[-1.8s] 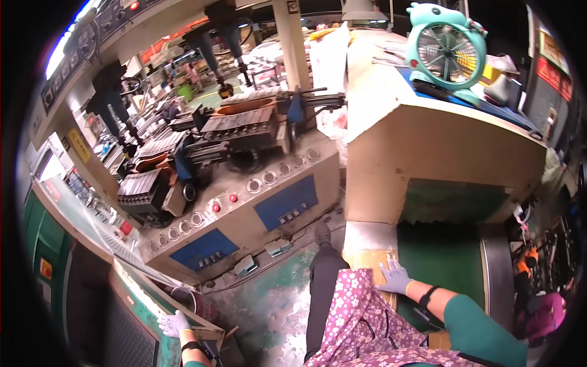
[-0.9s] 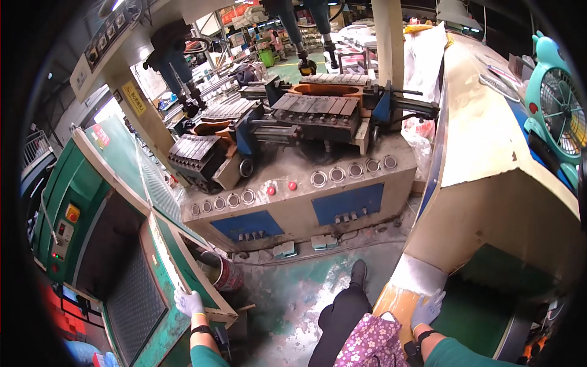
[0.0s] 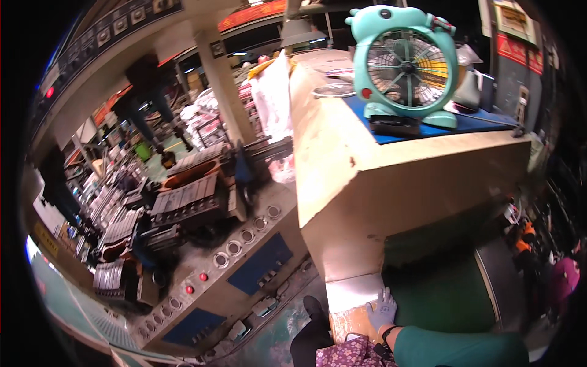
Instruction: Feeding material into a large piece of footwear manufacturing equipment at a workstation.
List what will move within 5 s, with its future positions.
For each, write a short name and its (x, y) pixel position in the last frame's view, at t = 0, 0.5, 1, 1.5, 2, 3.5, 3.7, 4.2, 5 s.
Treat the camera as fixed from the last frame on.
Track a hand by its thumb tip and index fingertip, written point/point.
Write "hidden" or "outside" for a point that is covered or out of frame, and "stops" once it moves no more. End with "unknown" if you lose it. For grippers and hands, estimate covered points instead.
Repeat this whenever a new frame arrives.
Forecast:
right hand: (368, 305)/(384, 290) (368, 302)/(384, 288) (372, 298)/(389, 286) (373, 298)/(390, 287) (370, 298)/(387, 286) (369, 298)/(386, 285) (369, 298)/(386, 285) (369, 298)/(385, 285) (387, 277)/(388, 277)

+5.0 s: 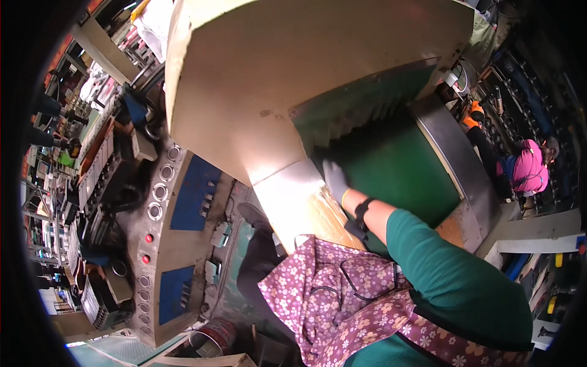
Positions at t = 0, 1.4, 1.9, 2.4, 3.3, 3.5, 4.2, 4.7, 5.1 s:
green strip curtain: (360, 106) (333, 98) (327, 87) (319, 113) (351, 100) stops
left hand: outside (193, 362)/outside unknown
right hand: (321, 160)/(324, 161) (353, 40)/(341, 50) (365, 36)/(350, 49) (346, 75)/(336, 84) (288, 206)/(289, 186) (292, 211)/(291, 191) (284, 216)/(277, 200) stops

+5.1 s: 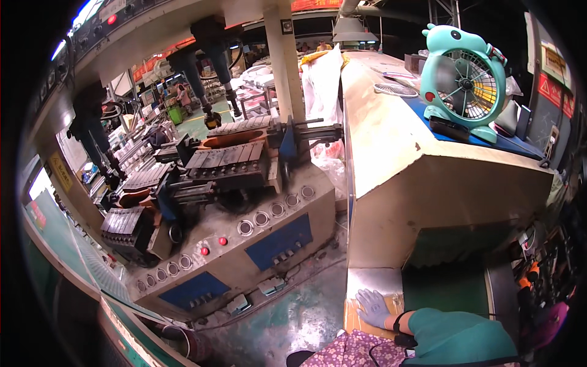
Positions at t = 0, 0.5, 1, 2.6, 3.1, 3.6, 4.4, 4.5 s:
right hand: (358, 311)/(358, 296) (340, 299)/(354, 284) (341, 305)/(353, 288) stops

